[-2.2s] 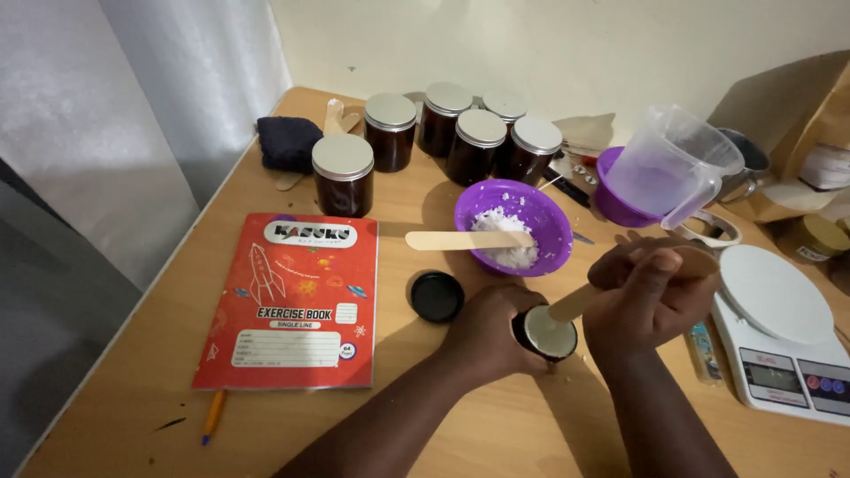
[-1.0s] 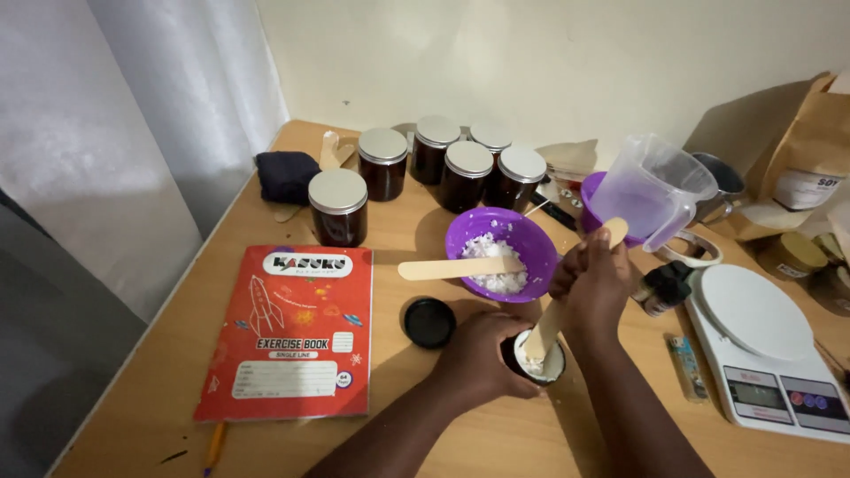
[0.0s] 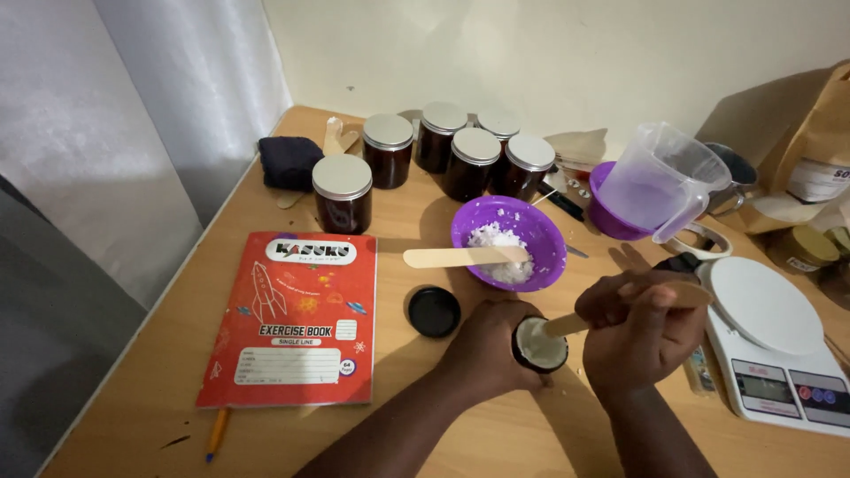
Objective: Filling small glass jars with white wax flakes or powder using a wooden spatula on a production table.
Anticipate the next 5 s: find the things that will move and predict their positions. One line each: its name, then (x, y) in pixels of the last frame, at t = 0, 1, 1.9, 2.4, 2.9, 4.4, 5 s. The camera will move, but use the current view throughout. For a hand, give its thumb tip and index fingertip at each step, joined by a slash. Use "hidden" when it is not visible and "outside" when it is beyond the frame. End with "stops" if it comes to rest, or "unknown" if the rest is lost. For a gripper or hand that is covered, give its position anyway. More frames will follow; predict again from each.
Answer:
wooden spatula: (614, 309) (588, 301) (601, 294) (620, 304) (596, 330) (625, 298) (617, 310)
left hand: (546, 389)/(543, 332) (558, 379)/(536, 355) (537, 378)/(551, 307) (546, 385)/(539, 305) (538, 380)/(542, 353) (541, 403)/(533, 315) (534, 383)/(537, 330)
right hand: (665, 292)/(633, 294) (641, 268)/(601, 277) (659, 238)/(628, 264) (668, 277)/(628, 285) (608, 322)/(571, 322) (685, 259)/(636, 273) (682, 295)/(627, 294)

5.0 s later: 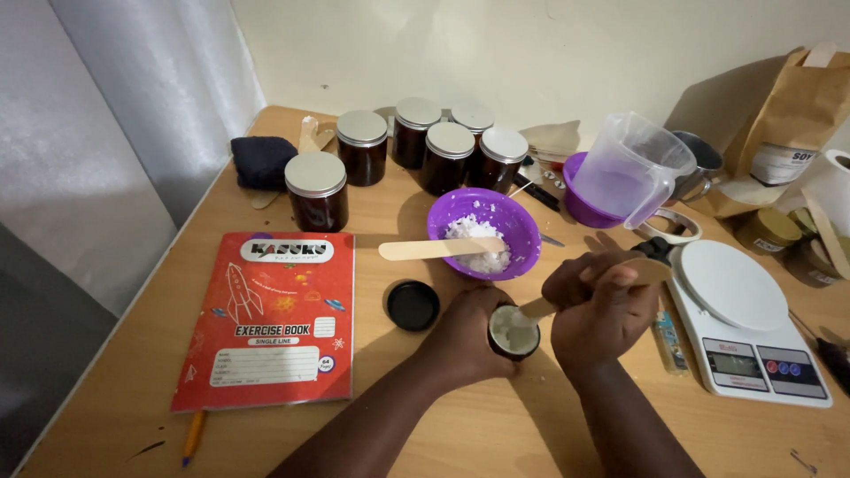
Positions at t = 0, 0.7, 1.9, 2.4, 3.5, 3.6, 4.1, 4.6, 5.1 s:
wooden spatula: (584, 292) (553, 274) (565, 315) (548, 300) (557, 268) (554, 266) (586, 279) (585, 296) (559, 287)
left hand: (510, 369)/(513, 317) (513, 369)/(516, 316) (508, 367)/(522, 316) (510, 363)/(521, 321) (513, 360)/(519, 311) (510, 361)/(513, 305) (499, 369)/(512, 297) (515, 367)/(518, 312) (510, 363)/(520, 312)
right hand: (644, 274)/(594, 276) (591, 230)/(558, 248) (598, 307)/(560, 306) (550, 287)/(523, 293) (587, 230)/(551, 249) (586, 224)/(552, 242) (642, 235)/(604, 251) (624, 287)/(580, 289) (585, 265)/(552, 277)

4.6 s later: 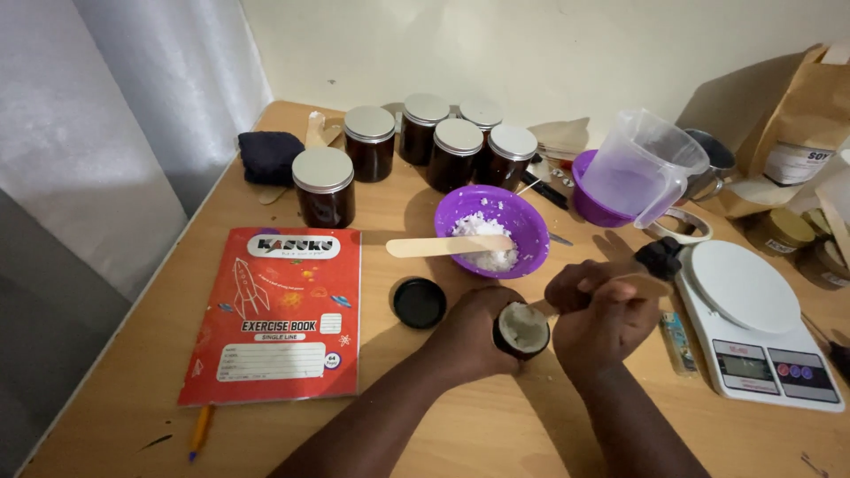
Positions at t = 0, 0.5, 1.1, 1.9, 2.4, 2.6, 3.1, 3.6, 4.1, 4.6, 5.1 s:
small dark glass jar of white wax: (521, 332) (517, 332) (533, 328) (500, 204) (511, 202) (517, 200) (506, 194) (497, 185) (514, 186) (520, 181) (516, 172)
wooden spatula: (595, 296) (569, 287) (601, 275) (614, 236) (616, 245) (611, 247) (611, 237) (539, 256) (596, 240) (630, 247) (600, 233)
left hand: (522, 367)/(525, 312) (517, 363)/(528, 312) (539, 360)/(531, 312) (474, 213)/(520, 178) (474, 207)/(539, 186) (474, 207)/(544, 182) (471, 198)/(534, 176) (495, 177)/(517, 168) (499, 185)/(534, 175) (494, 185)/(537, 171) (501, 167)/(546, 145)
right hand: (636, 288)/(590, 289) (595, 265)/(561, 277) (650, 235)/(619, 248) (621, 228)/(605, 228) (608, 230)/(595, 239) (599, 228)/(593, 233) (607, 228)/(602, 229) (530, 247)/(527, 249) (575, 222)/(577, 227) (632, 224)/(616, 240) (607, 212)/(594, 228)

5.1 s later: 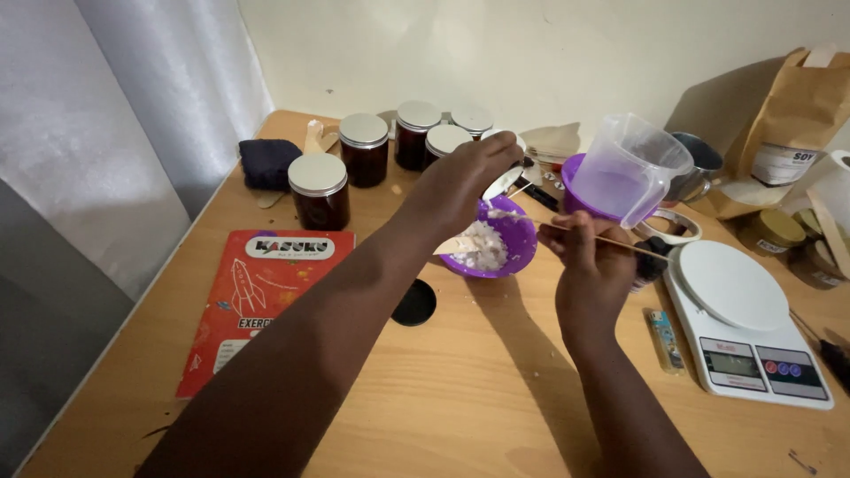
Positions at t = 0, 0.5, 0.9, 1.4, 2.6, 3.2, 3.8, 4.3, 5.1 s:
small dark glass jar of white wax: (499, 177) (505, 186) (501, 191) (508, 166) (508, 340) stops
wooden spatula: (579, 234) (564, 249) (571, 247) (569, 235) (534, 282) (578, 262) (551, 293) (536, 290) (543, 270)
left hand: (485, 172)/(527, 150) (490, 186)/(528, 172) (498, 186)/(527, 171) (487, 191)/(502, 134) (501, 359)/(526, 325) (521, 381)/(512, 320) (511, 368)/(494, 345) (512, 370)/(503, 344) (515, 381)/(518, 326)
right hand: (586, 214)/(574, 229) (529, 229)/(543, 237) (548, 226)/(556, 234) (562, 214)/(549, 230) (546, 234)/(532, 237) (638, 189)/(610, 214) (578, 283)/(554, 297) (552, 258)/(531, 271) (568, 215)/(543, 246)

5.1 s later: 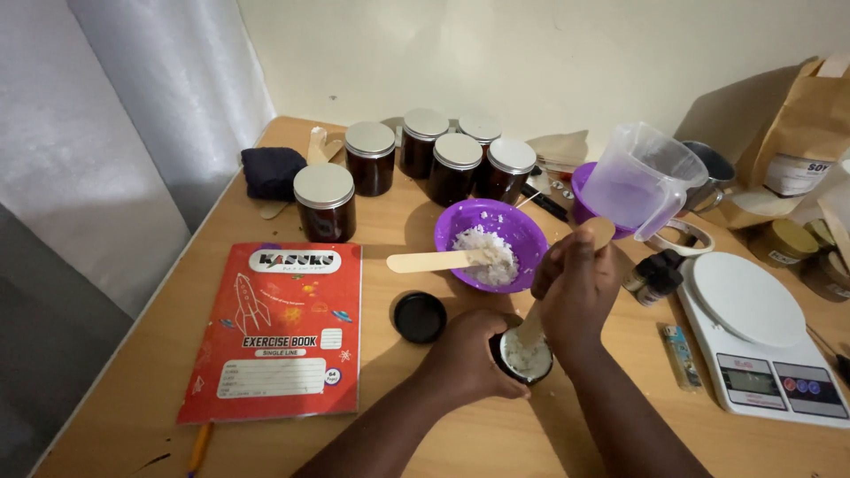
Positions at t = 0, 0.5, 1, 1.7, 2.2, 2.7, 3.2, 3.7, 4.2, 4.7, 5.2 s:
wooden spatula: (560, 287) (595, 305) (596, 319) (559, 322) (565, 288) (608, 308) (569, 338) (569, 309) (588, 302) (587, 337) (549, 328)
left hand: (529, 399)/(530, 341) (516, 378)/(508, 352) (530, 381)/(515, 364) (523, 395)/(519, 366) (517, 390)/(520, 363) (526, 402)/(525, 314) (516, 392)/(506, 366) (522, 393)/(521, 356) (516, 383)/(518, 309) (525, 387)/(520, 339) (522, 394)/(517, 356)
right hand: (588, 231)/(559, 261) (657, 243)/(614, 274) (654, 306)/(607, 311) (587, 306)/(563, 314) (600, 234)/(575, 255) (679, 280)/(622, 297) (577, 341)/(545, 335) (600, 288)/(565, 301) (648, 271)/(598, 293) (625, 332)/(584, 335) (552, 321)/(537, 336)

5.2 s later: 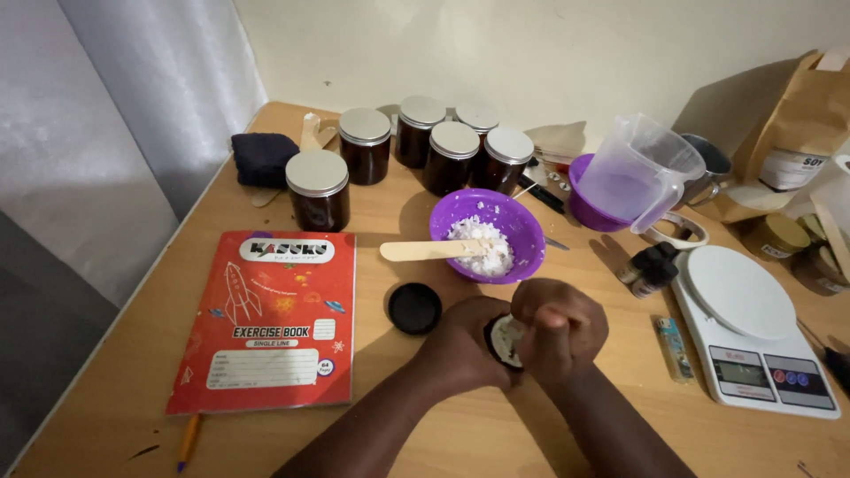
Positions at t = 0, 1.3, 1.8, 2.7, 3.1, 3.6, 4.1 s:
wooden spatula: (547, 319) (577, 346) (546, 309) (598, 311) (584, 316) (579, 322) (549, 317)
left hand: (518, 385)/(513, 346) (518, 386)/(522, 344) (525, 379)/(524, 338) (518, 366)/(518, 312) (517, 369)/(519, 337) (520, 371)/(508, 351) (518, 379)/(504, 352)
right hand: (551, 311)/(535, 326) (587, 340)/(552, 331) (562, 286)/(539, 308) (653, 294)/(602, 308) (635, 299)/(588, 309) (620, 324)/(580, 326) (548, 308)/(528, 311)

